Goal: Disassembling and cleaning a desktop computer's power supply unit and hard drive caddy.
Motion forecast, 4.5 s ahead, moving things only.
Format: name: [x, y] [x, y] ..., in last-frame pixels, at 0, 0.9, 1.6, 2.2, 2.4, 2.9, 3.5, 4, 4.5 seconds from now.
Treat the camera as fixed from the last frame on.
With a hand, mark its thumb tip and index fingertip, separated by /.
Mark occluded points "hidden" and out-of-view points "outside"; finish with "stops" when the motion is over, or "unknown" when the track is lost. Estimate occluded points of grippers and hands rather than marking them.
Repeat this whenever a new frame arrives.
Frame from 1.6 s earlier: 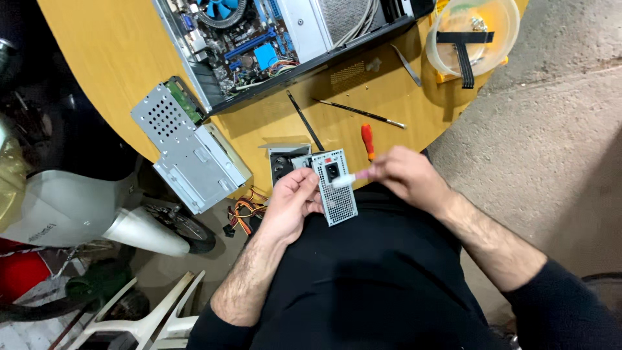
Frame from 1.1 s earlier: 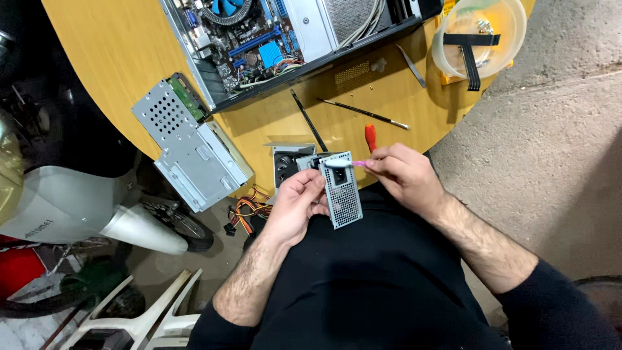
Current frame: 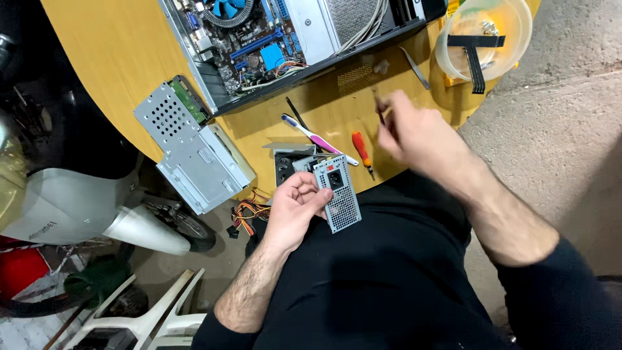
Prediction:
thin small paintbrush: [380, 109] [389, 140] [389, 188] [392, 190] [391, 220] [376, 198] [397, 180] [398, 152] [390, 105]
right hand: [379, 127]/[384, 113] [357, 161]/[365, 158] [343, 185]/[364, 197] [350, 182]/[370, 193] [352, 199]/[356, 205] [347, 192]/[347, 193] [353, 179]/[367, 196] [365, 163]/[373, 158] [385, 133]/[392, 114]

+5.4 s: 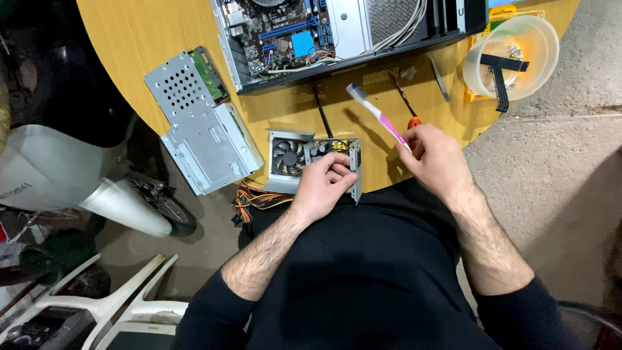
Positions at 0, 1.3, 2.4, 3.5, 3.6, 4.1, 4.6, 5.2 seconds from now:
pink and white toothbrush: [383, 120] [360, 136] hidden [367, 125] stops
long black paintbrush: [324, 117] [324, 117] [316, 112] [402, 152] [409, 158] [377, 177] [382, 170] [369, 166]
power supply base with circuit board and socket panel: [338, 165] [327, 174] stops
power supply cover with fan: [288, 159] [288, 159] [296, 163] [306, 171] [313, 170] [323, 170] stops
left hand: [353, 178]/[350, 165] [284, 188]/[273, 167] [286, 194]/[270, 169] [291, 191]/[291, 166] [298, 190]/[298, 164] [308, 181]/[301, 158] [315, 175]/[309, 158] [316, 176]/[309, 160]
right hand: [399, 148]/[404, 143] [380, 156]/[387, 146] [321, 125]/[324, 116] [416, 141]/[419, 126] [424, 144]/[428, 133] [353, 174]/[367, 173] [347, 166]/[360, 166] [338, 167]/[357, 173]

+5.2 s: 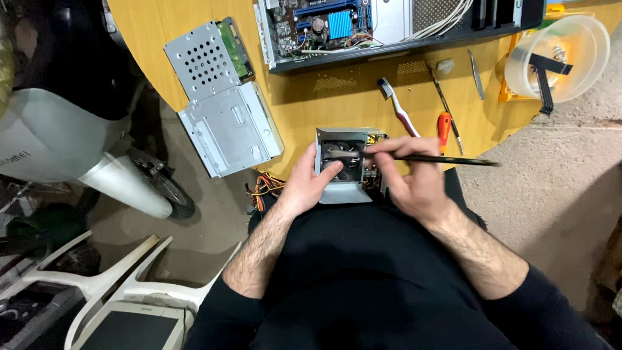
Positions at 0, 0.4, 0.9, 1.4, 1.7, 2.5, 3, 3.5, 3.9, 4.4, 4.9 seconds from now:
long black paintbrush: [413, 157] [414, 160] [422, 168] [411, 165] [428, 165] [408, 177] [415, 167] [409, 188] [390, 195] [392, 184] [393, 188]
right hand: [374, 156]/[395, 164] [380, 153]/[398, 161] [389, 157]/[404, 162] [371, 158]/[385, 161] [384, 156]/[398, 166] [369, 165]/[385, 175] [378, 164]/[391, 166] [371, 174]/[387, 184] [359, 183]/[372, 193] [364, 186]/[376, 194] [365, 175]/[381, 188]

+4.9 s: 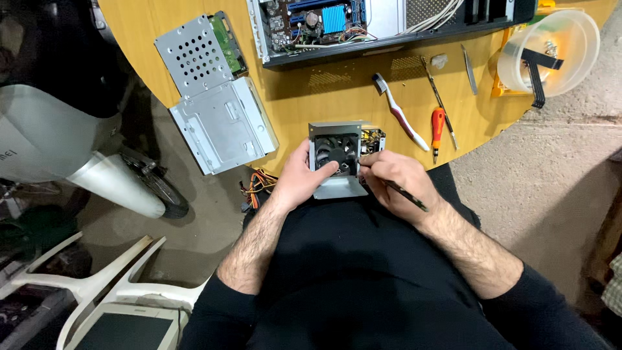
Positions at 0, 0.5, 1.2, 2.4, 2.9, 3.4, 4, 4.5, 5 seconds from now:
long black paintbrush: [389, 183] [404, 171] [400, 180] [396, 181] [388, 186] [404, 177] [404, 179] [397, 187] [396, 190]
power supply cover with fan: [335, 157] [335, 156] [334, 155] [331, 152] [326, 149] [329, 152] stops
left hand: [335, 166]/[326, 151] [334, 160]/[326, 149] [333, 159]/[325, 149] [324, 153]/[323, 146] [318, 147]/[321, 141] [329, 152]/[322, 143] stops
right hand: [361, 170]/[377, 183] [365, 165]/[376, 170] [366, 172]/[379, 184] [365, 166]/[374, 177] [360, 169]/[374, 179] [370, 164]/[380, 176] [363, 169]/[374, 177] [369, 171]/[379, 184] [369, 171]/[379, 186]

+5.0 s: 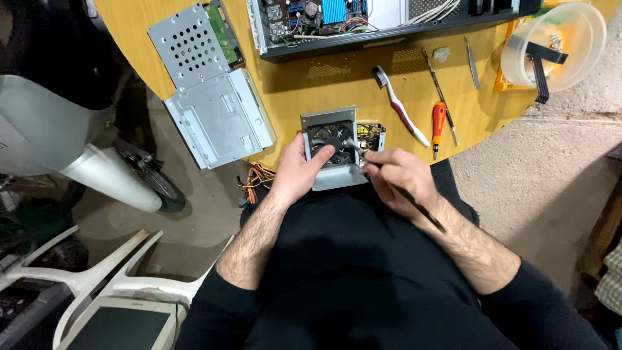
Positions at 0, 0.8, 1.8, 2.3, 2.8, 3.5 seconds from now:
long black paintbrush: [397, 187] [387, 194] [379, 122] [367, 109] stops
power supply cover with fan: [330, 146] [332, 148] [328, 146] [352, 171] [351, 174] [353, 148]
left hand: [330, 149]/[322, 141] [330, 149]/[322, 144] [331, 144]/[322, 139] [371, 179]/[345, 160] [340, 171]/[337, 159] [329, 150]/[326, 143]
right hand: [369, 167]/[379, 183] [355, 183]/[370, 193] [387, 111]/[379, 96] [380, 160]/[368, 127] [376, 141]/[351, 127] [375, 153]/[371, 138]

